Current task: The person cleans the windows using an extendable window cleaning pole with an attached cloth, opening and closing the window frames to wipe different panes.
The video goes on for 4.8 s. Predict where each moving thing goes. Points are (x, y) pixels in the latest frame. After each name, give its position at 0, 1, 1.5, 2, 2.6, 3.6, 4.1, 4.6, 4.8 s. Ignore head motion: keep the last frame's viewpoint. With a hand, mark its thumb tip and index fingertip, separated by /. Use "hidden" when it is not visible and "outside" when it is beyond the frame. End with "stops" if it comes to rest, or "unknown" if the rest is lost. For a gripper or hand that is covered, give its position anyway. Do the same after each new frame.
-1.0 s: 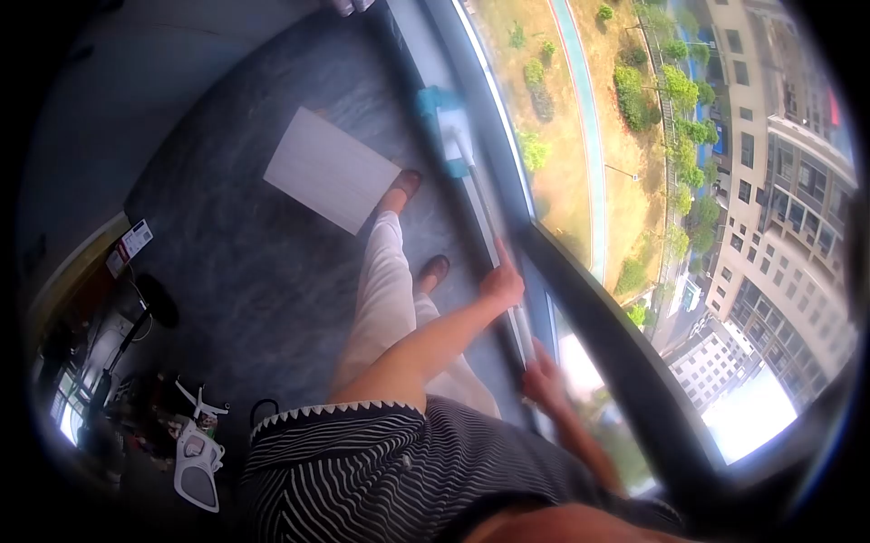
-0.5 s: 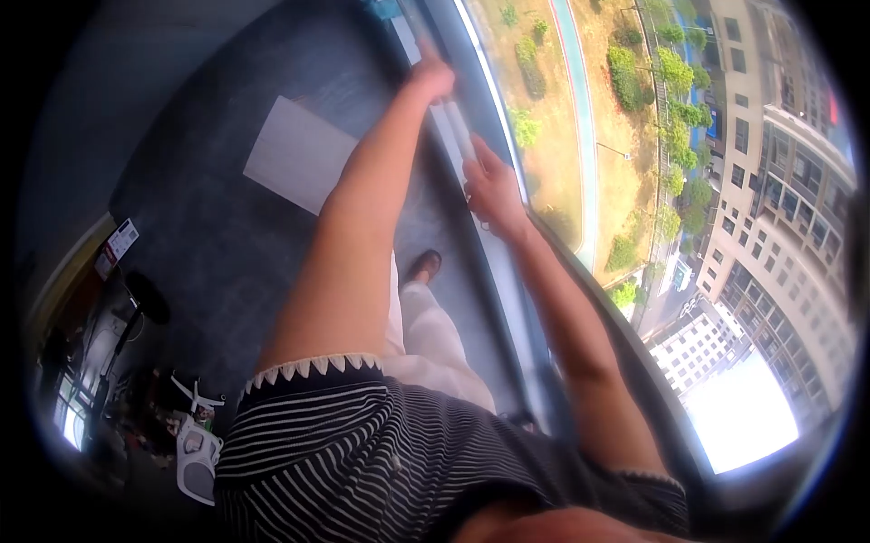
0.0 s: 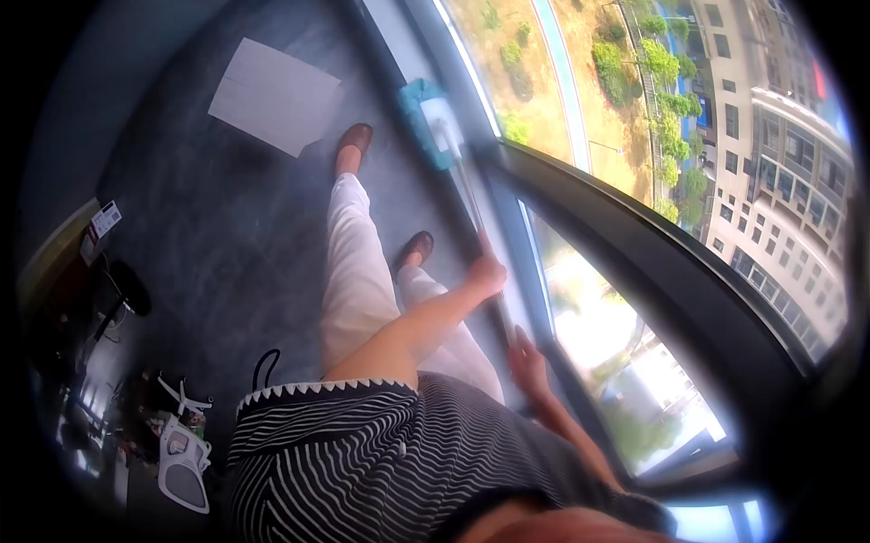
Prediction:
window cleaning pole with teal cloth: (476, 224) (456, 192) (489, 211) (481, 196) (486, 242) (455, 241) (424, 273) (412, 285) (409, 283)
left hand: (497, 271)/(478, 233) (469, 204)/(444, 171) (501, 240)/(477, 200) (495, 214)/(471, 171) (500, 274)/(477, 231) (464, 253)/(450, 237) (427, 203)/(424, 206) (426, 234)/(416, 233) (434, 237)/(424, 234)
right hand: (512, 351)/(518, 327) (496, 309)/(503, 281) (509, 339)/(520, 312) (502, 310)/(513, 281) (500, 367)/(512, 340) (464, 384)/(480, 354) (450, 457)/(439, 423) (401, 462)/(394, 432) (374, 465)/(361, 437)

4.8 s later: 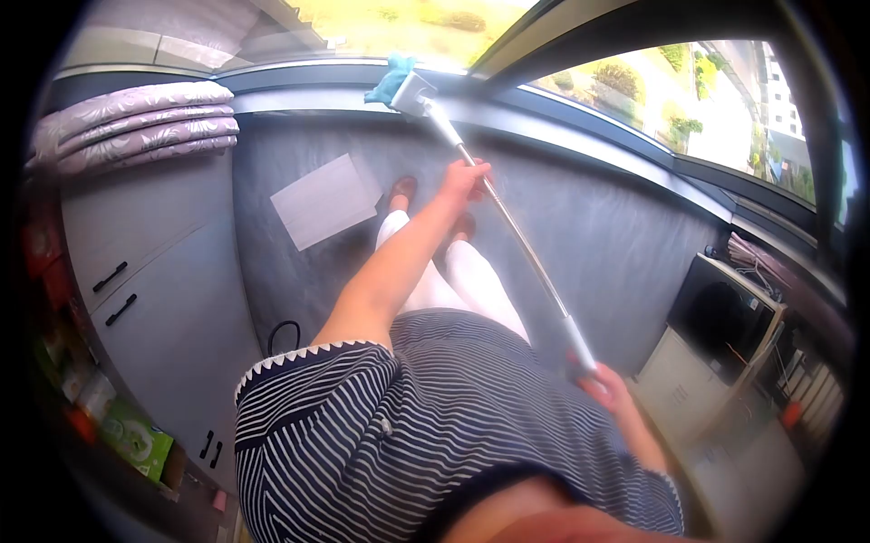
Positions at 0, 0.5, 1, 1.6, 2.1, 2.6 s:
window cleaning pole with teal cloth: (500, 206) (478, 217) (464, 253) (490, 277) (466, 262) (421, 232)
left hand: (489, 165)/(483, 170) (466, 186)/(452, 194) (445, 88)/(442, 91) (454, 113)/(480, 93) (448, 162)/(463, 158) (408, 128)/(422, 127)
right hand: (594, 371)/(572, 355) (524, 366)/(529, 367) (522, 393)/(526, 393) (509, 392)/(510, 391) (477, 413)/(478, 413) (415, 408)/(415, 411)

